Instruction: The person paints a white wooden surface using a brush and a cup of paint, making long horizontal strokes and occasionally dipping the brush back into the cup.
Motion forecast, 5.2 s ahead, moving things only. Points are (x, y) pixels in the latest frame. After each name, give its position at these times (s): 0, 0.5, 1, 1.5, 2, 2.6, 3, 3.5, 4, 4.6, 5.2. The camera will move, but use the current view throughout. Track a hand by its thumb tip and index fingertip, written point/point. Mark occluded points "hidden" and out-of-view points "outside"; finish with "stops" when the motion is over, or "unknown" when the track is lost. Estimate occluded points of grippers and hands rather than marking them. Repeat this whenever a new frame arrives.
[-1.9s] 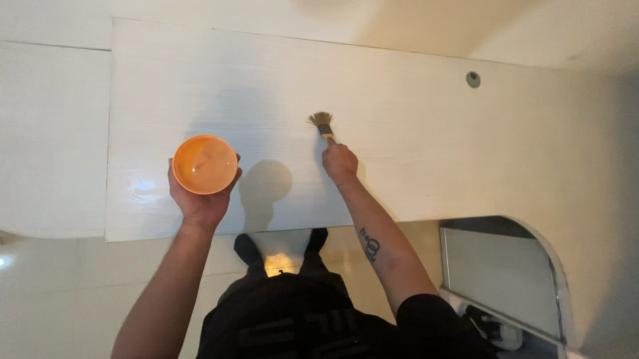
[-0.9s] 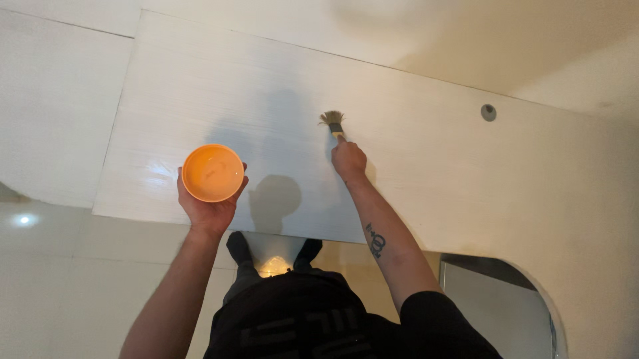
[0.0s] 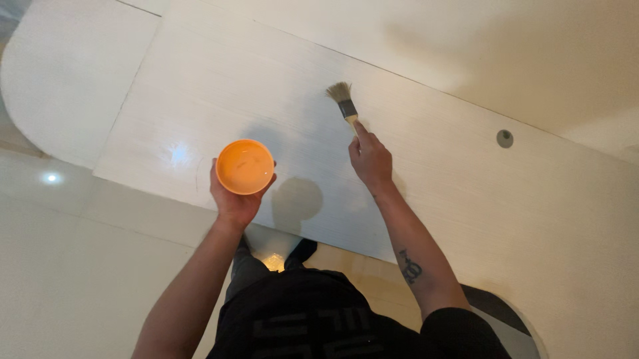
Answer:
orange plastic cup: (245, 167) (258, 160) (262, 152) (266, 151) (270, 155) (272, 156) (268, 157) (264, 158) (257, 161) (251, 173) (240, 185)
wooden-handled paintbrush: (347, 109) (331, 124) (312, 141) (287, 155) (278, 162) (274, 168) (287, 156) (323, 132) (357, 116) (382, 118) (398, 132)
left hand: (213, 160)/(248, 148) (227, 150)/(263, 142) (231, 140)/(266, 132) (236, 139)/(271, 129) (239, 143)/(275, 136) (241, 142)/(276, 139) (237, 142)/(273, 133) (234, 144)/(268, 138) (226, 149)/(261, 142) (218, 161)/(256, 151) (208, 180)/(241, 164)
right hand: (355, 140)/(357, 122) (342, 160)/(342, 139) (329, 177)/(325, 156) (312, 189)/(303, 169) (304, 193)/(293, 174) (301, 196)/(291, 180) (312, 187)/(305, 168) (338, 165)/(336, 149) (365, 147)/(368, 129) (385, 143)/(388, 130) (398, 150)/(400, 142)

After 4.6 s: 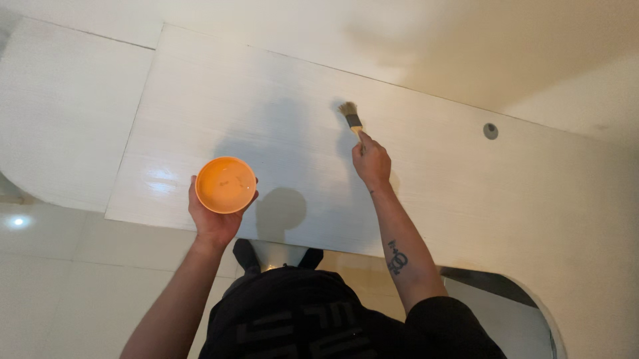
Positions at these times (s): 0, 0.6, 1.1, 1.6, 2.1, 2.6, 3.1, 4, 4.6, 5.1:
orange plastic cup: (226, 185) (216, 199) (187, 204) (170, 208) (170, 203) (190, 189) (224, 176) (252, 180) (241, 181) (230, 181)
wooden-handled paintbrush: (353, 121) (372, 133) (385, 131) (399, 132) (401, 132) (391, 126) (367, 124) (359, 124) (375, 121) (385, 130)
left hand: (191, 177)/(229, 164) (182, 196)/(216, 178) (153, 208)/(189, 179) (133, 216)/(169, 183) (134, 206)/(169, 175) (155, 189)/(192, 164) (191, 170)/(229, 154) (221, 168)/(259, 158) (209, 172)/(246, 160) (198, 175)/(234, 159)
right hand: (359, 144)/(360, 132) (374, 150)/(376, 142) (384, 147)/(387, 141) (397, 144)/(401, 139) (398, 145)/(401, 139) (388, 141)/(391, 135) (367, 140)/(368, 133) (361, 141)/(361, 134) (376, 137)/(376, 132) (382, 146)/(384, 142)

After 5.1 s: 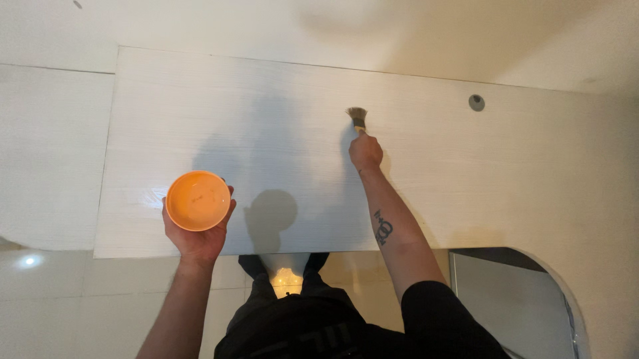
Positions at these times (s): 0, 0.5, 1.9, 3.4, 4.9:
orange plastic cup: (198, 200) (212, 200) (229, 199) (251, 198) (227, 215)
wooden-handled paintbrush: (358, 123) (354, 135) (332, 155) (372, 153) (372, 144)
left hand: (163, 199)/(199, 178) (178, 195)/(215, 177) (198, 192)/(234, 178) (222, 190)/(256, 177) (196, 214)/(228, 193)
right hand: (358, 139)/(359, 135) (353, 151)/(355, 148) (332, 177)/(335, 165) (371, 171)/(374, 163) (372, 160)/(373, 153)

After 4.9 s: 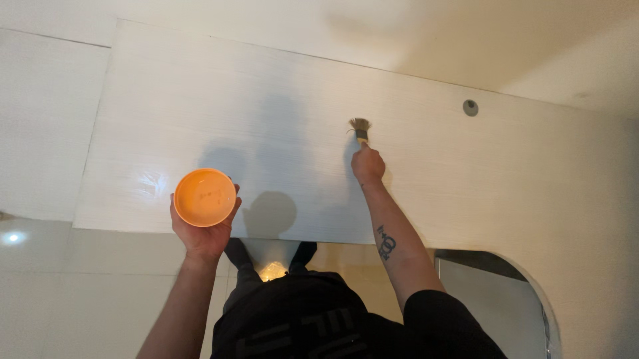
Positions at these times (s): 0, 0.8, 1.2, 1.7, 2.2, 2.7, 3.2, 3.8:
orange plastic cup: (205, 197) (221, 186) (222, 186) (208, 182) (210, 182) (220, 191) (222, 195) (225, 194)
wooden-handled paintbrush: (361, 136) (360, 149) (365, 153) (363, 157) (356, 164) (351, 165) (341, 168) (325, 169)
left hand: (172, 195)/(208, 175) (189, 181)/(225, 165) (191, 179)/(227, 164) (176, 172)/(215, 161) (180, 172)/(218, 160) (190, 182)/(227, 169) (191, 188)/(228, 174) (194, 188)/(231, 174)
right hand: (360, 151)/(363, 145) (358, 167)/(361, 159) (361, 170)/(365, 164) (356, 175)/(362, 167) (350, 182)/(356, 174) (346, 184)/(350, 175) (340, 189)/(343, 178) (330, 191)/(330, 179)

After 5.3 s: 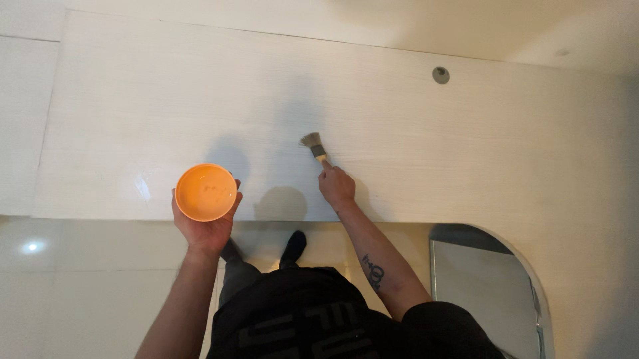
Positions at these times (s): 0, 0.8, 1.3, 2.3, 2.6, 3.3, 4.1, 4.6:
orange plastic cup: (206, 192) (208, 182) (214, 180) (217, 178) (217, 178) (214, 183) (227, 183) (231, 186)
wooden-handled paintbrush: (318, 151) (337, 152) (349, 154) (360, 157) (359, 158) (354, 158) (338, 162) (332, 164)
left hand: (174, 189)/(206, 169) (176, 176)/(213, 161) (182, 173)/(219, 159) (184, 170)/(222, 157) (184, 171)/(222, 158) (182, 174)/(219, 161) (196, 176)/(232, 163) (200, 180)/(236, 165)
right hand: (323, 173)/(324, 161) (335, 173)/(339, 162) (345, 173)/(350, 166) (355, 175)/(360, 167) (354, 176)/(359, 168) (351, 177)/(355, 169) (340, 183)/(341, 174) (338, 187)/(338, 176)

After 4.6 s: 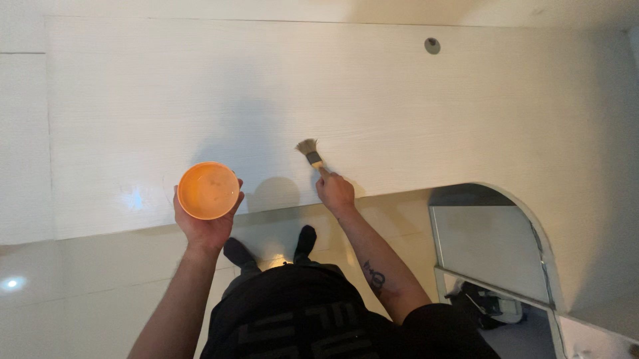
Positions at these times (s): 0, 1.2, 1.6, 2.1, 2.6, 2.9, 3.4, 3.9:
orange plastic cup: (209, 190) (225, 189) (224, 188) (213, 183) (202, 179) (193, 182) (188, 186) (199, 185)
wooden-handled paintbrush: (313, 158) (330, 158) (340, 159) (349, 162) (344, 164) (340, 164) (332, 162) (321, 168)
left hand: (175, 187)/(211, 169) (192, 186)/(228, 168) (191, 183)/(228, 167) (180, 175)/(219, 161) (170, 170)/(208, 158) (161, 173)/(199, 161) (155, 181)/(193, 166) (169, 177)/(206, 164)
right hand: (321, 180)/(321, 168) (335, 179)/(336, 169) (342, 180)/(345, 169) (345, 182)/(350, 175) (340, 183)/(345, 175) (335, 183)/(340, 174) (329, 183)/(334, 173) (322, 191)/(324, 179)

